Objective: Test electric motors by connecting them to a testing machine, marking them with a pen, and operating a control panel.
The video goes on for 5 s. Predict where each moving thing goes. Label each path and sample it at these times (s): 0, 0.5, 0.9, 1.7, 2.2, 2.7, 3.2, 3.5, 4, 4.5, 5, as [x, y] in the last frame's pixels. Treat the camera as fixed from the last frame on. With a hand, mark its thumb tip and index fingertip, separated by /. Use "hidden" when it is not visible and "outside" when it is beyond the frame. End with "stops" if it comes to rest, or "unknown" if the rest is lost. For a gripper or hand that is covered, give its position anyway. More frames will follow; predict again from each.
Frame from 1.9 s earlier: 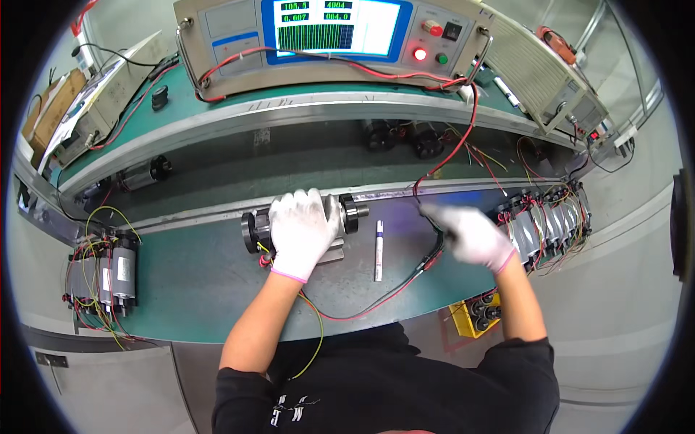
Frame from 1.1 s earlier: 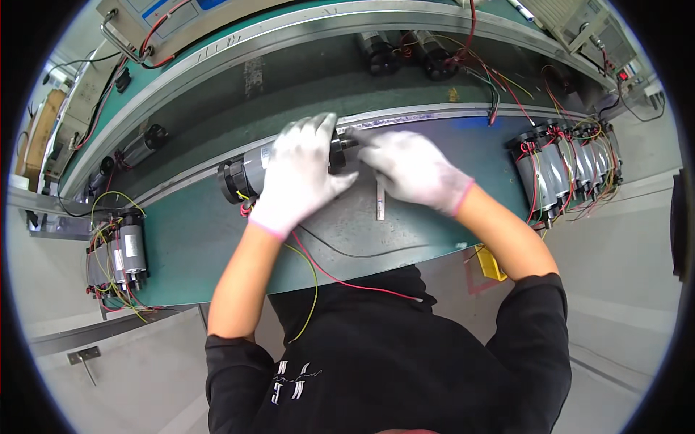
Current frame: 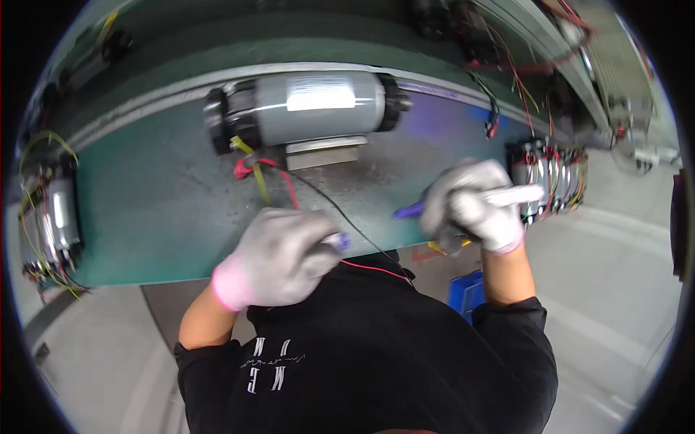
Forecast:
grey cylindrical electric motor: [306, 109] [306, 109] [306, 109] [306, 109] [306, 109] [306, 109] [304, 108] [326, 113] [383, 129] [268, 108] [198, 153]
white marker pen with purple band: [478, 202] [149, 134] [146, 155] [123, 166] [109, 173] [223, 187] [460, 183] [449, 201] [454, 200] [463, 201] [456, 188]
small white marker cap: [338, 241] [243, 221] [245, 227] [239, 231] [179, 200] [228, 213] [416, 160] [416, 175] [420, 175] [426, 169] [426, 164]
left hand: [329, 248]/[331, 231] [256, 228]/[251, 218] [266, 241]/[257, 230] [270, 246]/[261, 236] [227, 210]/[224, 192] [308, 229]/[280, 200] [353, 134]/[348, 72] [361, 122]/[375, 71] [389, 126]/[428, 76] [237, 33]/[270, 30] [119, 105]/[188, 71]
right hand: [444, 200]/[414, 207] [193, 135]/[205, 119] [196, 146]/[206, 131] [202, 148]/[211, 134] [175, 139]/[183, 124] [282, 268]/[306, 195] [423, 177]/[421, 162] [409, 188]/[410, 174] [410, 187]/[411, 171] [423, 178]/[420, 162] [436, 179]/[429, 163]

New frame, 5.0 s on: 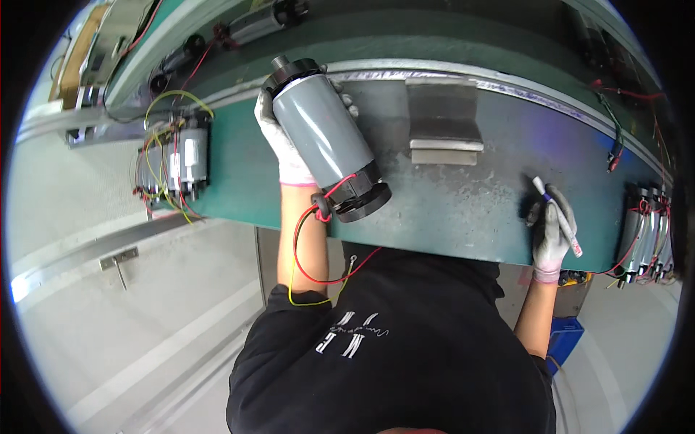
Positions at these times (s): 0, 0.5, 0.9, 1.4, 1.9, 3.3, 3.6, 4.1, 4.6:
grey cylindrical electric motor: [324, 136] [378, 3] outside stops
grey cylindrical electric motor: [194, 152] [194, 152] [204, 149] [215, 145] [296, 201] outside outside [436, 247] [428, 106]
white marker pen with purple band: [558, 217] [562, 215] [549, 215] [513, 192] stops
small white marker cap: [539, 184] [540, 183] [548, 178] [524, 160] stops
left hand: [257, 84]/[321, 62] outside [222, 97]/[200, 93] [226, 140]/[199, 138] [291, 222]/[275, 171] outside outside [302, 235]/[323, 195] [355, 108]/[352, 78]
right hand: [551, 203]/[549, 185] [543, 210]/[548, 192] [547, 199]/[546, 184] [553, 190]/[559, 168] [386, 243]/[370, 188] unknown

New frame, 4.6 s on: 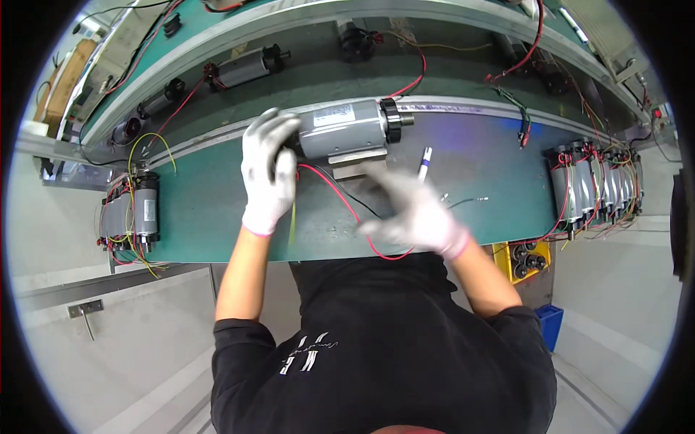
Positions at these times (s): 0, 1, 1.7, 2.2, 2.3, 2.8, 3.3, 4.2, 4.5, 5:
test lead with red and black alligator clips: [523, 138] [476, 135] [463, 178] [471, 188] [471, 189] [480, 227] [475, 222] [470, 182] [481, 193] [481, 193]
left hand: [284, 136]/[281, 116] [416, 170]/[428, 165] [401, 188]/[408, 208] [393, 185]/[405, 211] [397, 188]/[408, 212] [422, 200]/[426, 223] [417, 204]/[416, 230] [374, 125]/[381, 95] [369, 83]/[357, 77] [366, 104]/[338, 113]
right hand: [363, 207]/[365, 173] [494, 153]/[489, 137] [485, 190]/[475, 162] [490, 196]/[481, 169] [493, 201]/[482, 173] [490, 226]/[481, 195] [487, 215]/[484, 187] [483, 184]/[469, 163] [486, 72]/[489, 27] [450, 88]/[443, 74]

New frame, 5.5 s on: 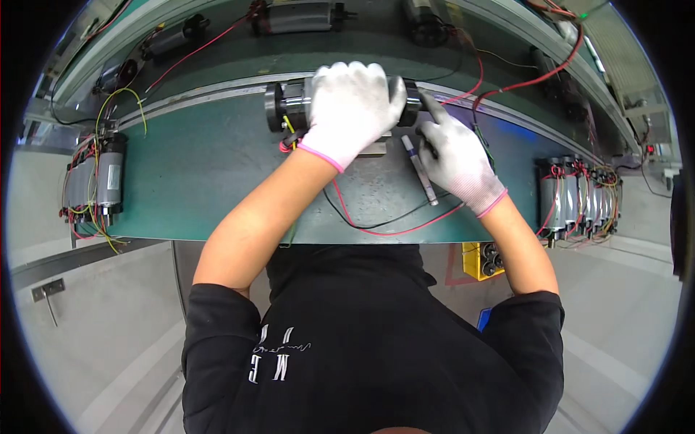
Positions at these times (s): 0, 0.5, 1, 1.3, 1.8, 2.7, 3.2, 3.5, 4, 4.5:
white marker pen with purple band: [420, 171] [420, 171] [420, 171] [420, 171] [420, 171] [420, 171] [425, 164] [497, 153] [357, 115] [248, 107]
small white marker cap: [407, 142] [407, 142] [407, 142] [407, 142] [407, 142] [407, 142] [419, 132] [458, 136] [247, 179] [259, 183]
left hand: [397, 83]/[366, 89] [401, 83]/[370, 88] [395, 86]/[367, 87] [397, 88]/[368, 88] [395, 89]/[366, 90] [410, 122]/[415, 72] [404, 123]/[406, 76] [426, 134]/[425, 98] [263, 183]/[264, 169] [280, 198]/[276, 182]
right hand: [430, 142]/[424, 129] [426, 144]/[422, 130] [517, 19]/outside [510, 17]/outside [511, 152]/[489, 115] [441, 140]/[433, 120] [416, 179]/[415, 143] [518, 158]/[483, 142] [235, 71]/[245, 59] [265, 123]/[276, 107]

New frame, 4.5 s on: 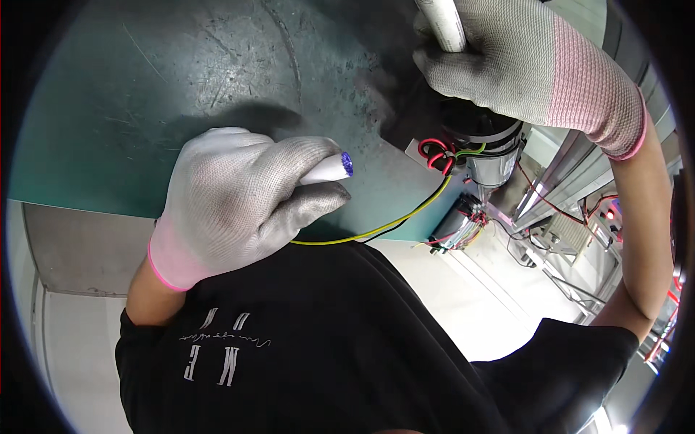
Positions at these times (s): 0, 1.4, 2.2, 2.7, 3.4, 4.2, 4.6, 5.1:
grey cylindrical electric motor: [483, 139] [483, 139] [457, 113] [466, 122] [391, 43] [284, 111] [322, 214] [358, 376]
white marker pen with purple band: [443, 22] [555, 245] [424, 217] [426, 216] [420, 204] [422, 207] [424, 205] [429, 204]
small white marker cap: [329, 168] [468, 231] [434, 190] [436, 190] [428, 177] [431, 180] [433, 178] [437, 177]
left hand: [336, 201]/[324, 151] [442, 247]/[438, 219] [461, 158]/[496, 124] [462, 155]/[513, 144] unknown
right hand: [426, 72]/[455, 70] [476, 284]/[505, 228] [424, 202]/[432, 192] [424, 205]/[431, 194] [421, 193]/[426, 181] [421, 192]/[428, 183] [424, 191]/[431, 181] [430, 191]/[436, 180]

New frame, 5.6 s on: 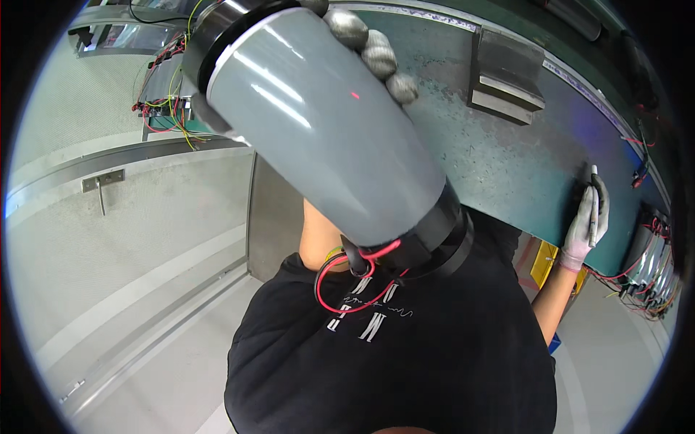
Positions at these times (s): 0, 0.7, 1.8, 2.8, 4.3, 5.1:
grey cylindrical electric motor: [331, 136] [332, 130] [341, 165] [328, 173] [343, 32] outside
grey cylindrical electric motor: [576, 17] [576, 17] hidden hidden [595, 35] [653, 276]
white marker pen with purple band: [594, 206] [595, 205] [546, 149] stops
small white marker cap: [594, 170] [595, 170] [562, 125] stops
left hand: [257, 76]/outside [247, 99]/[324, 33] [192, 229]/[247, 55] [208, 207]/[316, 56] outside unknown
right hand: [591, 188]/[597, 176] [590, 188]/[596, 174] [414, 225]/[389, 244] [394, 269]/[383, 260] [605, 56]/[613, 38] [616, 312]/[599, 255]

